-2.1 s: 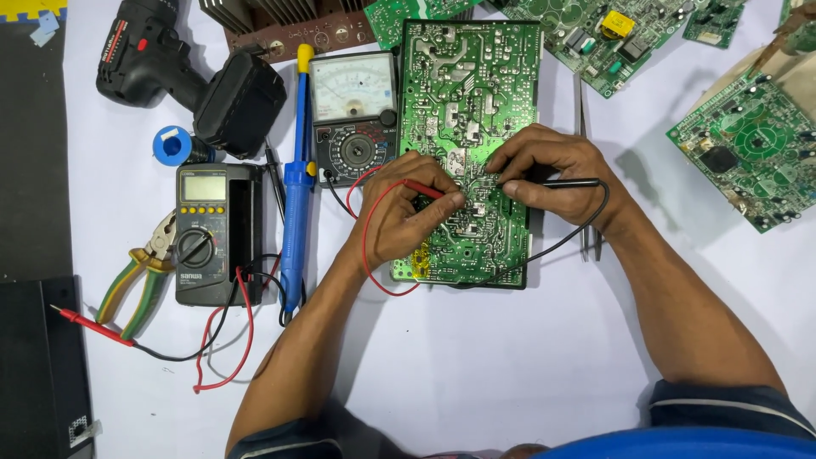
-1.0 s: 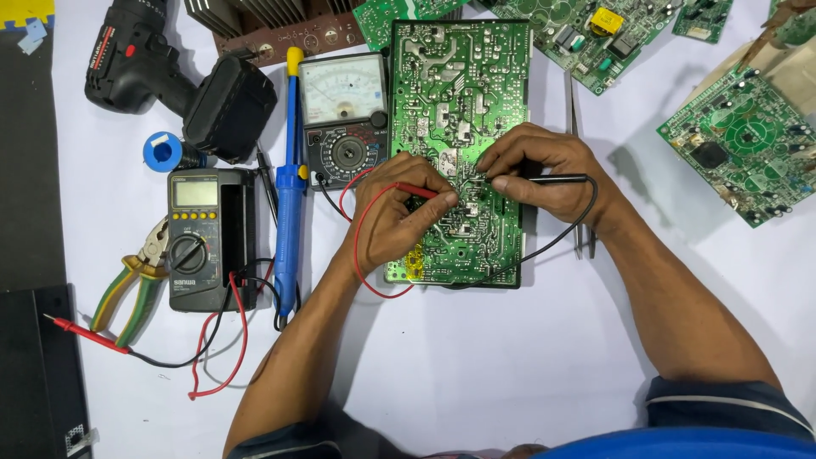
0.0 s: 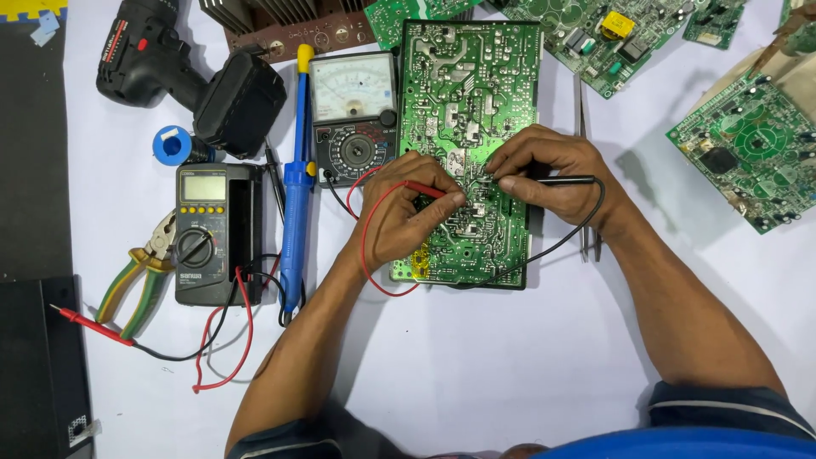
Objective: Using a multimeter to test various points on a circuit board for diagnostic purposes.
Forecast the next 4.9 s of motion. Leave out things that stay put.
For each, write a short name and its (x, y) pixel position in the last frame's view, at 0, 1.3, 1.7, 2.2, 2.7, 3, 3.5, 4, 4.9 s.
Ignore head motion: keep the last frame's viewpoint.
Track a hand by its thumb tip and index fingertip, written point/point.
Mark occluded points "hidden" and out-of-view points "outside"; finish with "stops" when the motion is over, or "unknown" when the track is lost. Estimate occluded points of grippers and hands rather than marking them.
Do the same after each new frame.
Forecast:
left hand: (466, 197)/(456, 201) (465, 195)/(457, 199) (467, 197)/(457, 201) (467, 198)/(457, 202) (467, 193)/(459, 198) (464, 185)/(458, 190) (463, 197)/(456, 199) (464, 190)/(458, 190) (460, 181)/(457, 186)

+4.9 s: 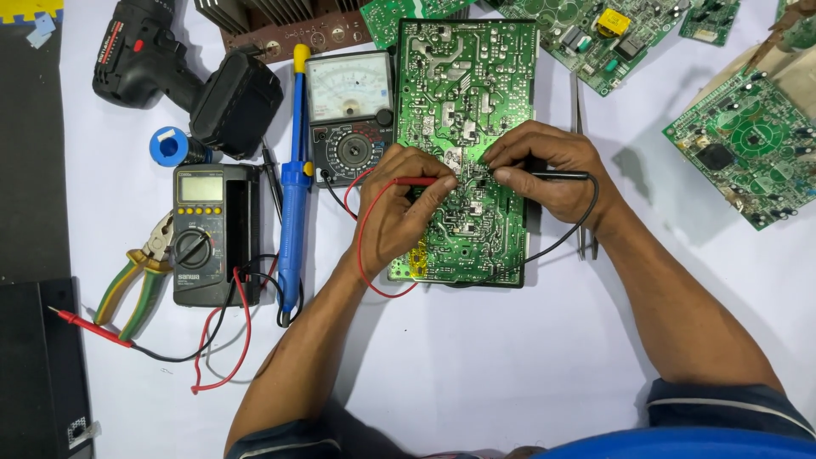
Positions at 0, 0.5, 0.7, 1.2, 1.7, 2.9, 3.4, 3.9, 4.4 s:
left hand: (456, 179)/(452, 184) (458, 182)/(452, 187) (458, 180)/(455, 184) (456, 178)/(452, 180) (457, 182)/(453, 184) (457, 179)/(453, 182) (452, 177)/(451, 178) (441, 166)/(443, 166) (439, 163)/(439, 162)

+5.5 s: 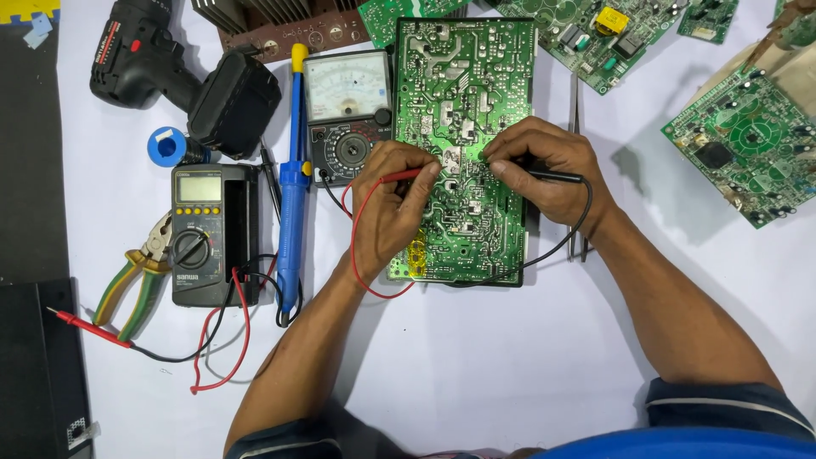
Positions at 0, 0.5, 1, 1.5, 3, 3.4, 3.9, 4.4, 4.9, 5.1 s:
red multimeter probe: (405, 175) (405, 174) (417, 181) (402, 181) (417, 188) stops
left hand: (436, 163)/(436, 167) (436, 163)/(436, 168) (444, 171)/(443, 171) (431, 170)/(431, 176) (450, 185)/(446, 182) (453, 185)/(450, 180) (455, 185)/(450, 182) (454, 185)/(451, 182) (450, 177)/(447, 176) (452, 184)/(447, 183)
right hand: (491, 164)/(491, 166) (489, 165)/(490, 167) (489, 167)/(492, 170) (495, 167)/(499, 173) (487, 175)/(491, 173) (488, 180)/(493, 177) (482, 188)/(490, 177) (489, 180)/(497, 181) stops

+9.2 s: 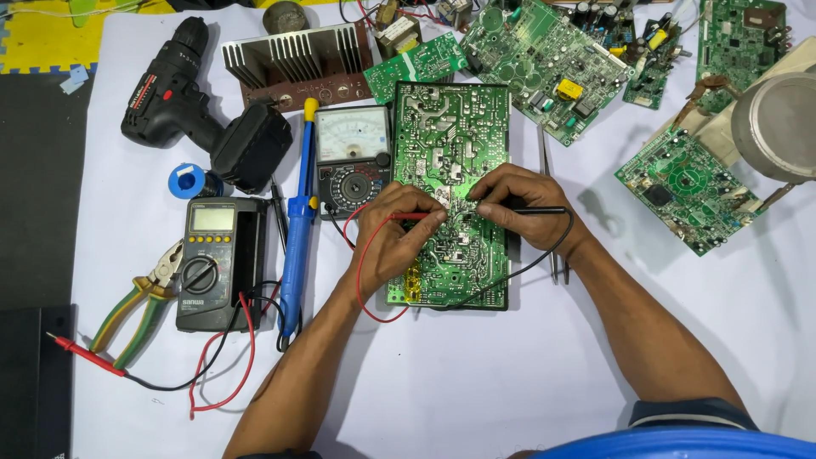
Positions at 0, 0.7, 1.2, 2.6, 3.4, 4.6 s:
left hand: (446, 215)/(442, 217) (447, 215)/(442, 215) (446, 219)/(442, 219) (452, 226)/(447, 223) (453, 226)/(450, 223) (449, 231)/(446, 227)
right hand: (477, 208)/(484, 210) (478, 208)/(484, 210) (479, 210)/(486, 214) (479, 207)/(487, 213) (480, 204)/(487, 211) (470, 229)/(473, 225)

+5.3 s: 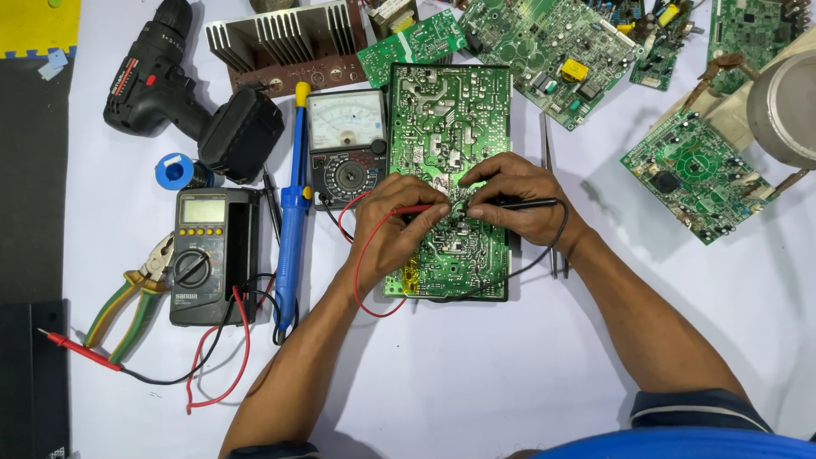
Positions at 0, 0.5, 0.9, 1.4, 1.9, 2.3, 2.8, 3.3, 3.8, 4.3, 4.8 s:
red multimeter probe: (416, 208) (404, 202) (403, 195) (414, 218) (415, 216) (416, 215) (413, 214) (402, 218) (412, 226) (422, 232) (426, 233)
black multimeter probe: (520, 204) (519, 202) (525, 189) (524, 213) (522, 212) (522, 215) (515, 217) (518, 214) (515, 220) (517, 215) (522, 213)
left hand: (449, 210)/(448, 205) (439, 205)/(434, 204) (427, 185)/(433, 176) (442, 230)/(442, 223) (442, 230)/(441, 220) (442, 229)/(442, 219) (441, 224)/(441, 213) (431, 233)/(429, 224) (442, 244)/(443, 233) (452, 249)/(452, 238) (456, 251)/(456, 239)
right hand: (467, 209)/(471, 206) (469, 201)/(469, 188) (472, 178)/(474, 168) (475, 233)/(475, 219) (472, 234)/(474, 224) (472, 235)/(477, 222) (473, 227)/(469, 214) (473, 233)/(469, 218) (480, 245)/(468, 232) (481, 245)/(471, 234) (488, 245)/(479, 236)

